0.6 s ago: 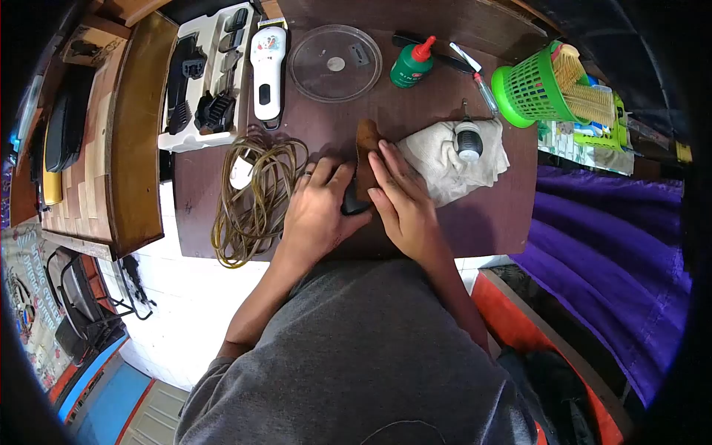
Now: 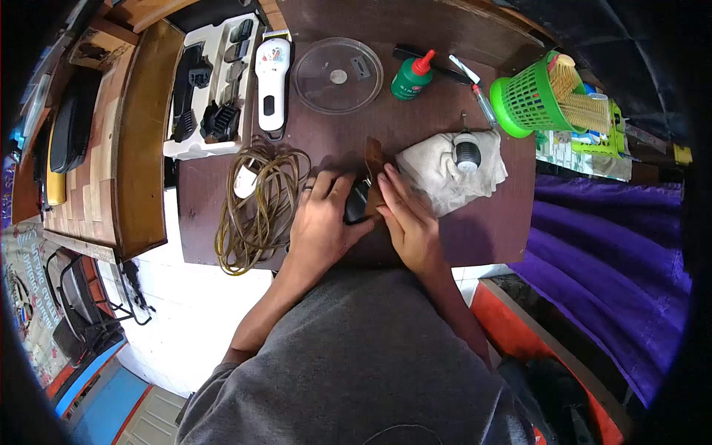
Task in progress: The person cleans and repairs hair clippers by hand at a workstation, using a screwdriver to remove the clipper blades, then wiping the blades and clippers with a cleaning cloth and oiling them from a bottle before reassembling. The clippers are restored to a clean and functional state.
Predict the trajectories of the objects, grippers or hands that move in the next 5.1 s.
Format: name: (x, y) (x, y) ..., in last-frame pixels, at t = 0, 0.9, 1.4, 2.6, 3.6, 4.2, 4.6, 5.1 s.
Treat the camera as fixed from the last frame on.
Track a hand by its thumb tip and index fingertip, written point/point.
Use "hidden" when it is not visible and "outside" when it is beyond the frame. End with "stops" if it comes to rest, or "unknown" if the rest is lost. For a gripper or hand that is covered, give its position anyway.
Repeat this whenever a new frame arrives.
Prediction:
cream and black hair clipper: (356, 202) (372, 250) (360, 270) (351, 163) (304, 138) (283, 131) (285, 137) (275, 142)
brown cleaning cloth: (375, 172) (393, 186) (405, 210) (376, 204) (334, 234) (313, 216) (328, 229) (331, 236)
left hand: (370, 220)/(352, 175) (372, 207)/(396, 224) (356, 217)/(398, 246) (371, 197)/(360, 149) (264, 123)/(296, 109) (230, 115)/(301, 109) (228, 112)/(288, 110) (202, 120)/(278, 104)
right hand: (381, 208)/(381, 176) (414, 180)/(414, 168) (394, 216)/(394, 201) (358, 240)/(393, 163) (331, 303)/(333, 212) (315, 308)/(310, 217) (328, 296)/(332, 222) (327, 276)/(340, 195)

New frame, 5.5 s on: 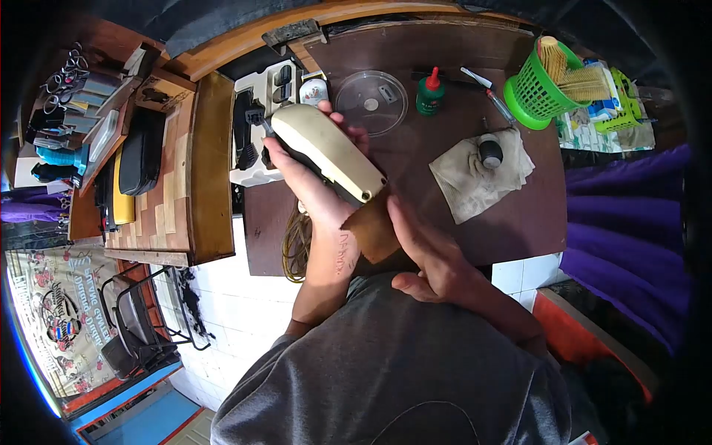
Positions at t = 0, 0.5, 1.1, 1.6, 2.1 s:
cream and black hair clipper: (325, 150) (380, 171) (345, 142) (350, 144) (408, 226)
brown cleaning cloth: (374, 228) (405, 193) (380, 229) (366, 228) (382, 157)
left hand: (256, 143)/(312, 105) (322, 140)/(387, 103) (279, 129)/(335, 83) (288, 136)/(349, 97) (373, 162)/(385, 126)
right hand: (382, 287)/(387, 203) (422, 265)/(416, 145) (399, 297)/(395, 196) (380, 279)/(377, 200) (396, 192)/(391, 122)

